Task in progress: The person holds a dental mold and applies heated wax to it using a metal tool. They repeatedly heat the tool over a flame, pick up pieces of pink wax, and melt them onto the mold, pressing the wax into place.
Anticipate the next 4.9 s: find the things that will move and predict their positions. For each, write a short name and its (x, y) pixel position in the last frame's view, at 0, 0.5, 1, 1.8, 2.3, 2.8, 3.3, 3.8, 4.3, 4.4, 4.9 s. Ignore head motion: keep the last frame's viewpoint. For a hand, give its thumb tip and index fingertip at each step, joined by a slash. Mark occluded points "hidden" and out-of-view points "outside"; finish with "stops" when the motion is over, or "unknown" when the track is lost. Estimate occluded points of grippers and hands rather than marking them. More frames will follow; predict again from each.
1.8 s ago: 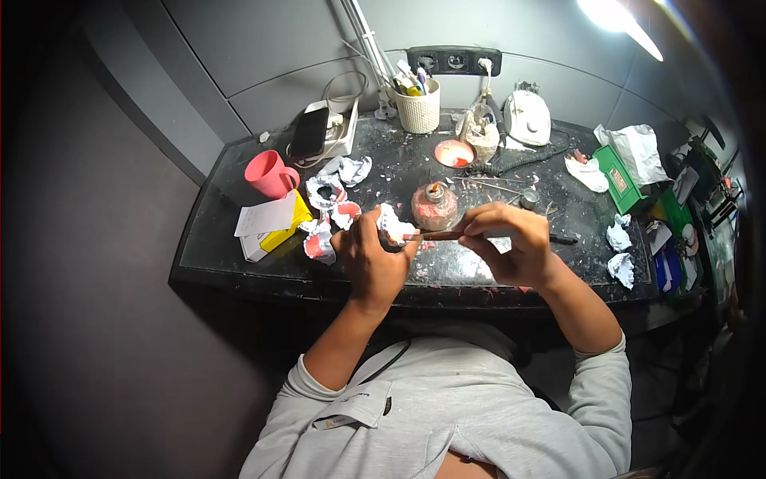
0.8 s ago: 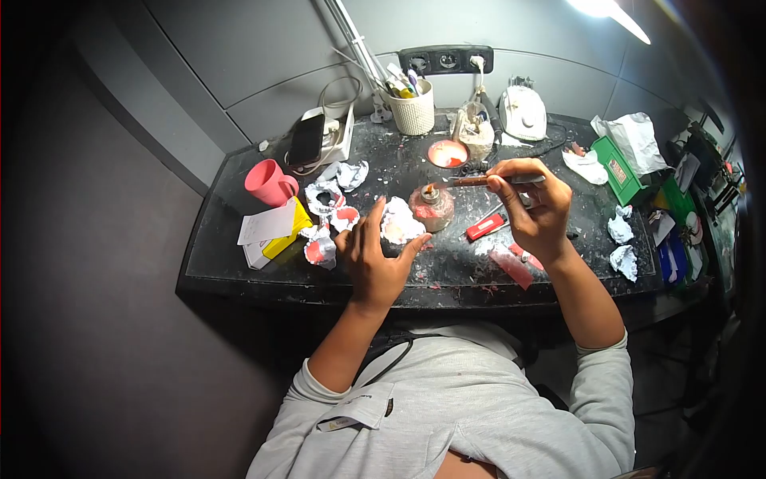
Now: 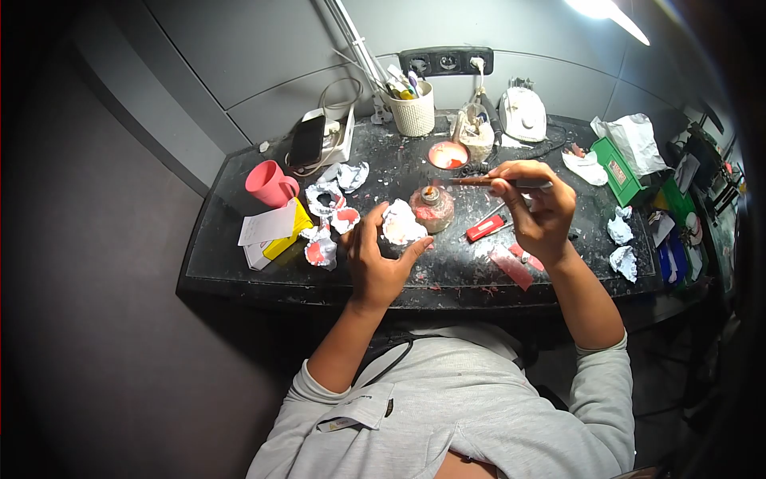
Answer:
white dental mold with pink wax: (402, 224) (403, 225) (408, 231) (410, 231) (409, 230) (408, 232) (408, 232) (406, 235) (406, 238) (405, 240) (402, 244)
wooden-handled metal wax knife: (486, 182) (503, 161) (467, 201) (453, 218) (465, 200) (454, 215) (447, 225) (448, 224) stops
left hand: (428, 239)/(387, 202) (428, 240)/(389, 204) (431, 245)/(395, 208) (435, 245)/(397, 209) (432, 246)/(396, 209) (433, 246)/(396, 208) (437, 248)/(396, 211) (432, 248)/(400, 213) (425, 255)/(406, 218) (423, 258)/(407, 220) (414, 263)/(408, 225)
right hand: (498, 179)/(505, 169) (516, 159)/(519, 153) (483, 198)/(491, 188) (464, 218)/(472, 206) (478, 200)/(486, 189) (472, 213)/(476, 201) (460, 227)/(465, 216) (463, 225)/(465, 215) (473, 218)/(472, 210) stops

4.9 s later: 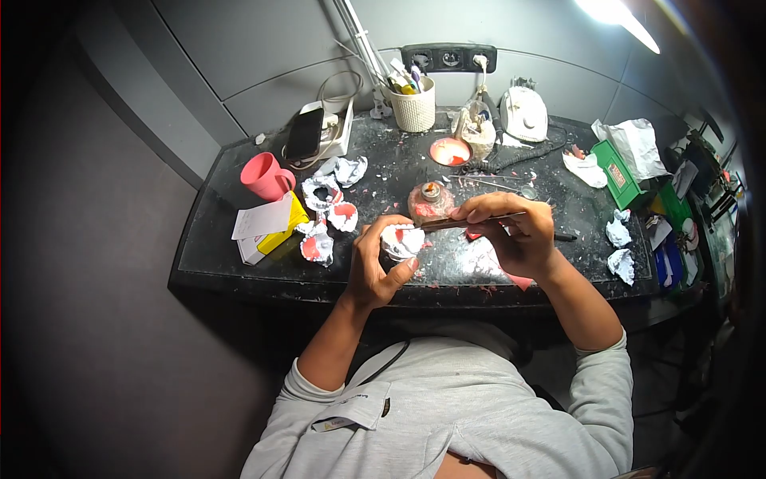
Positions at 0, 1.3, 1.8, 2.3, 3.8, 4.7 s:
white dental mold with pink wax: (402, 241) (414, 234) (411, 232) (407, 229) (395, 217) (389, 219)
wooden-handled metal wax knife: (457, 223) (457, 222) (451, 227) (451, 222) (517, 178) (512, 151)
left hand: (414, 261)/(408, 222) (437, 251)/(400, 213) (438, 249)/(399, 215) (434, 245)/(397, 214) (416, 240)/(386, 194) (413, 238)/(381, 189)
right hand: (474, 219)/(474, 212) (468, 216)/(479, 204) (460, 223)/(472, 210) (463, 221)/(471, 206) (521, 148)/(526, 159) (534, 145)/(528, 138)

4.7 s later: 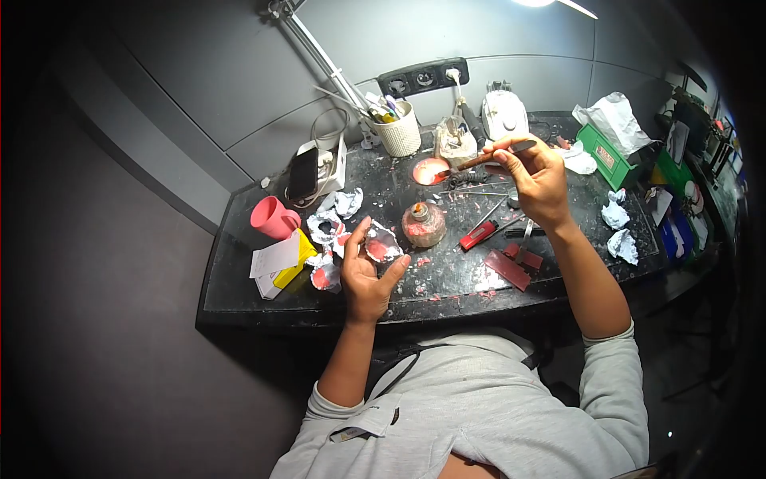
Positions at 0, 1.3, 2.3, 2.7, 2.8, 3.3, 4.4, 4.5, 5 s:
white dental mold with pink wax: (382, 243) (385, 237) (387, 266) (386, 267) (386, 267) (386, 268) (398, 245) stops
wooden-handled metal wax knife: (481, 159) (479, 158) (442, 208) (435, 223) (433, 223) (438, 221) (446, 200) (439, 205) (432, 213)
left hand: (405, 257)/(371, 217) (402, 260)/(375, 219) (355, 254)/(381, 227) (355, 255)/(380, 229) (355, 255)/(381, 230) (355, 254)/(381, 230) (411, 267)/(384, 218) (414, 269)/(386, 219) (416, 268)/(389, 224)
right hand: (501, 149)/(494, 143) (499, 145)/(495, 141) (465, 189)/(458, 184) (458, 206)/(450, 199) (456, 209)/(448, 202) (459, 206)/(451, 199) (471, 178)/(466, 175) (464, 184)/(458, 180) (454, 193)/(446, 190)

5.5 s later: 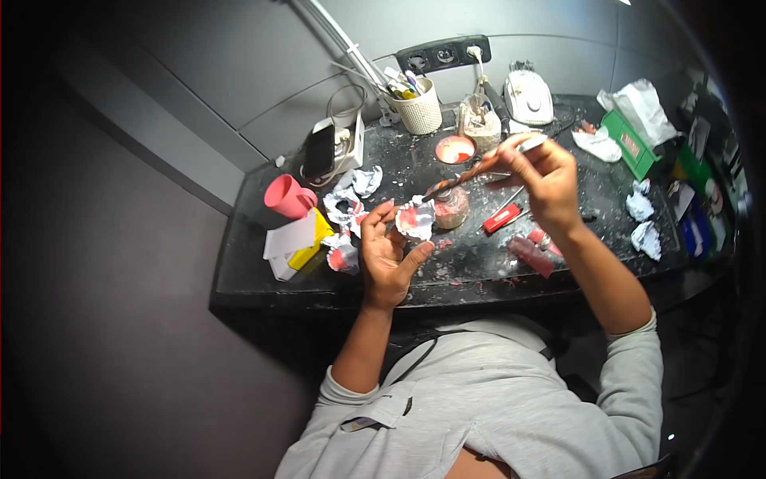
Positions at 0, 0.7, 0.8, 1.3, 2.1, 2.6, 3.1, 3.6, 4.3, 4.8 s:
white dental mold with pink wax: (415, 219) (408, 188) (412, 187) (428, 185) (400, 180) (401, 221) (429, 295) (440, 287) (378, 188) (384, 180)
wooden-handled metal wax knife: (479, 169) (603, 115) (613, 120) (634, 130) (623, 129) (514, 153) (527, 138) (525, 143) stops
left hand: (431, 245)/(394, 200) (419, 216)/(393, 177) (422, 215)/(401, 176) (428, 210)/(426, 174) (406, 205)/(389, 175) (385, 233)/(377, 210) (383, 344)/(393, 259) (413, 326)/(407, 259) (351, 180)/(378, 182) (360, 154)/(388, 161)
right hand: (506, 149)/(499, 146) (619, 113)/(610, 107) (628, 110)/(618, 116) (646, 124)/(633, 137) (636, 126)/(623, 131) (525, 148)/(520, 149) (542, 120)/(539, 121) unknown

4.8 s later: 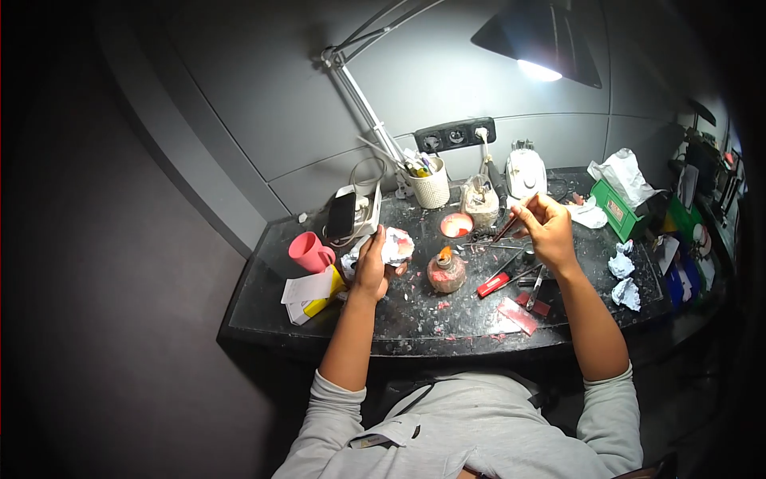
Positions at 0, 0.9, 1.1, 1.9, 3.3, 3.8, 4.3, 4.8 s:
white dental mold with pink wax: (396, 247) (396, 255) (395, 254) (394, 252) (418, 291) (413, 292) (408, 290) (404, 289)
wooden-handled metal wax knife: (512, 222) (505, 226) (502, 228) (495, 224) (463, 242) (485, 247) (501, 245) (484, 261)
left hand: (378, 224)/(401, 231) (378, 231)/(404, 237) (377, 231)/(405, 238) (369, 244)/(385, 235) (446, 306)/(409, 274) (433, 311)/(409, 274) (425, 301)/(403, 271) (425, 303)/(396, 270)
right hand: (514, 205)/(518, 212) (513, 205)/(516, 212) (511, 208)/(514, 211) (518, 205)/(517, 204) (493, 235)/(495, 223) (500, 227)/(506, 220) (513, 230)/(525, 210) (539, 314)/(545, 304)

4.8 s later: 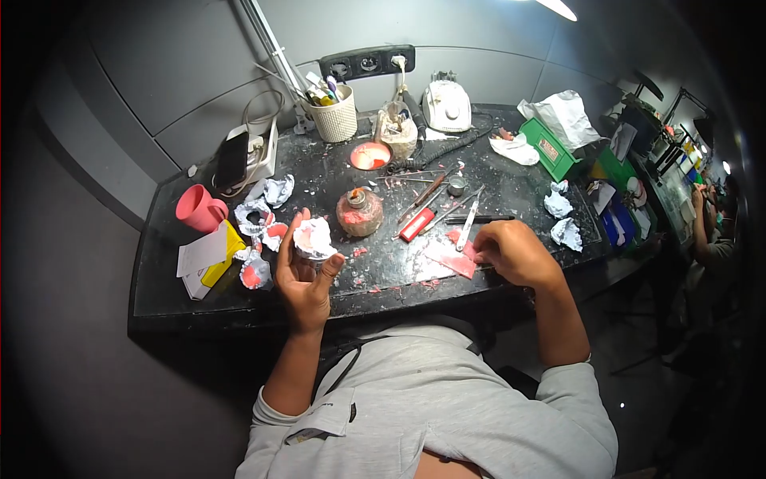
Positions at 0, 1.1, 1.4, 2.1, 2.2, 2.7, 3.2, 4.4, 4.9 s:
white dental mold with pink wax: (314, 239) (299, 277) (299, 277) (299, 277) (299, 277) (299, 277) (299, 277) (299, 277) hidden
short pink wax strip: (475, 254) (507, 243) (473, 310) (432, 203) (436, 192) (452, 230) stops
small pink wax piece: (454, 237) (454, 237) (454, 237) (454, 237) (454, 237) (454, 237) hidden (365, 230) (340, 248)
left hand: (342, 253)/(301, 216) (347, 258)/(291, 220) (347, 256)/(294, 224) (304, 241)/(316, 228) (298, 236)/(321, 228) (299, 230)/(320, 229) (303, 247)/(318, 235) (325, 249)/(332, 243) (324, 251)/(333, 245)
right hand: (476, 256)/(482, 245) (520, 229)/(523, 229) (486, 308)/(482, 300) (443, 195)/(433, 191) (444, 185)/(437, 176) (453, 208)/(459, 196) (418, 250)/(419, 243) (359, 229)/(365, 233) (342, 243)/(347, 240)

